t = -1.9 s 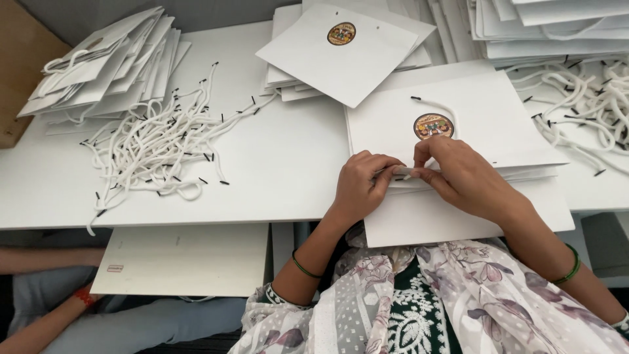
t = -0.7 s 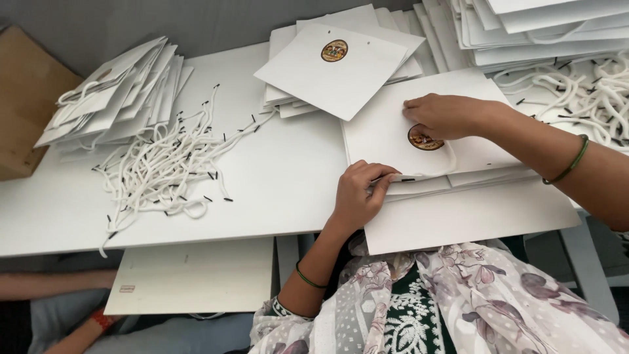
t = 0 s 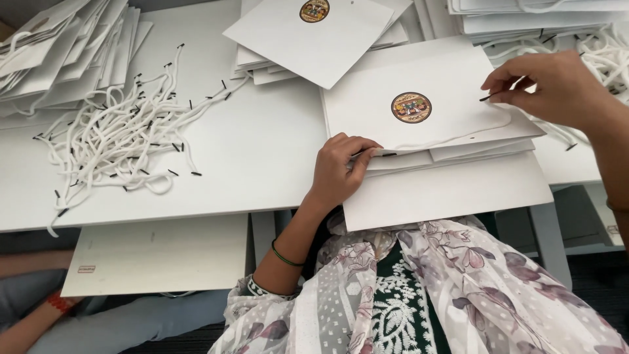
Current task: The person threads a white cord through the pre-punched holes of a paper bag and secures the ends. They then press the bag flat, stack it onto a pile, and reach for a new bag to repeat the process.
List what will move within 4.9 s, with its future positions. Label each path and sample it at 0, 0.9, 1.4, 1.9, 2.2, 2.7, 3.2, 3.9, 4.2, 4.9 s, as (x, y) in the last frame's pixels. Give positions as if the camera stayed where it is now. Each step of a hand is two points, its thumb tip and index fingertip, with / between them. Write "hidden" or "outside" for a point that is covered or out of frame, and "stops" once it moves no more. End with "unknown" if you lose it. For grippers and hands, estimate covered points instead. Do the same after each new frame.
white paper bag with round logo: (432, 138) (430, 135) (431, 134) (429, 134) (427, 131) (424, 130) (425, 129) (425, 131) (422, 130) (415, 157)
white cord with black tips: (472, 133) (442, 140) (447, 141) (445, 137) (449, 129) (461, 116) (452, 128) (458, 122) (466, 106) (418, 146)
left hand: (373, 150)/(376, 150) (371, 145)/(373, 146) (373, 144)/(373, 144) (372, 144)/(372, 142) (371, 141)/(371, 142) (371, 141)/(371, 141) (373, 142)/(373, 144) (371, 142)/(371, 143) (367, 141)/(365, 144) (401, 181)/(382, 158)
right hand: (498, 100)/(492, 89) (474, 131)/(470, 127) (490, 148)/(482, 136) (492, 125)/(483, 124) (484, 134)/(467, 132) (470, 137)/(468, 130) (476, 131)/(468, 122) (503, 104)/(499, 112) (484, 108)/(502, 88) (430, 163)/(446, 130)

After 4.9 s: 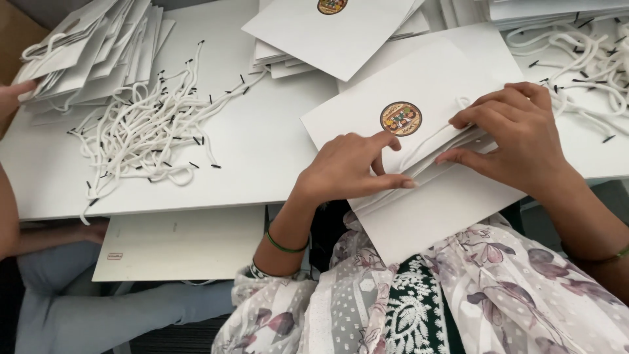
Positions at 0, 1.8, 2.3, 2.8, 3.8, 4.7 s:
white paper bag with round logo: (428, 152) (440, 145) (435, 134) stops
white cord with black tips: hidden hidden hidden (532, 100) (400, 179) (398, 175)
left hand: (412, 177)/(394, 154) (428, 112)/(424, 116) (422, 102)/(420, 101) (422, 103)/(421, 100) (421, 103)/(419, 98) (423, 101)/(426, 105)
right hand: (445, 159)/(462, 124) (562, 102)/(581, 94) unknown

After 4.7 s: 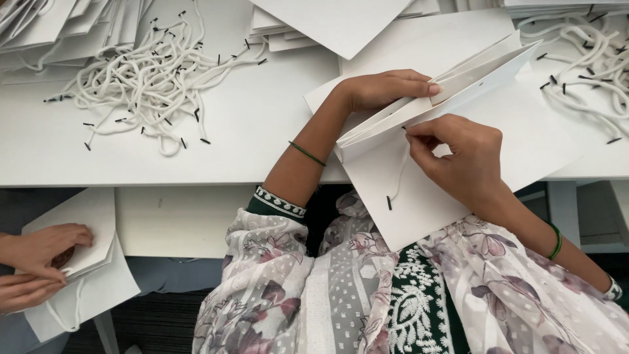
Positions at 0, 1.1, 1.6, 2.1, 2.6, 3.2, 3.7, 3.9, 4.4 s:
white cord with black tips: (404, 165) (398, 167) (399, 169) (404, 150) (431, 201) (417, 147) (418, 144) (433, 152) (439, 140)
right hand: (413, 136)/(413, 130) (407, 138)/(401, 129) (403, 140)/(418, 134) (438, 143)/(435, 156) (422, 165)/(418, 153) (379, 199)/(375, 187) (407, 177)/(408, 171) (481, 99)/(486, 95) (492, 75)/(495, 76)

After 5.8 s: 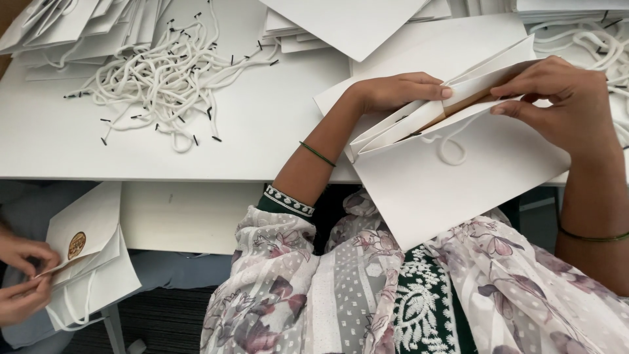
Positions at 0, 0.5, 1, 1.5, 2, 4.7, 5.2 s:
white cord with black tips: (451, 146) (455, 146) (462, 136) (462, 136) (475, 128) hidden hidden
left hand: (448, 94)/(442, 91) (450, 96)/(443, 92) (448, 96)/(443, 91) (447, 94)/(442, 93) (447, 95)/(443, 94) (373, 4)/(379, 37) (387, 11)/(390, 44)
right hand: (497, 106)/(501, 89) (506, 92)/(511, 77) (576, 71)/(567, 76) (556, 80)/(545, 100) (514, 84)/(505, 102) unknown

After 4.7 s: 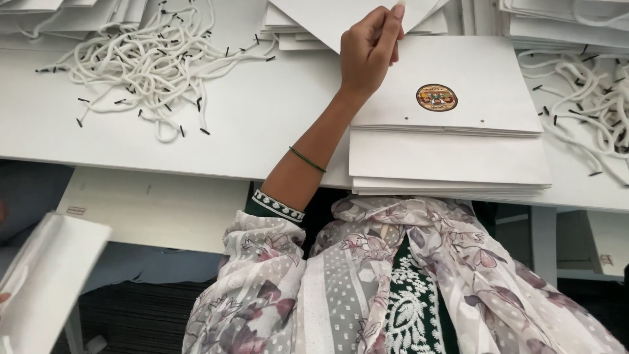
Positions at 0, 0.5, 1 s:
left hand: (398, 10)/(397, 44) (409, 20)/(406, 52) (419, 41)/(410, 65)

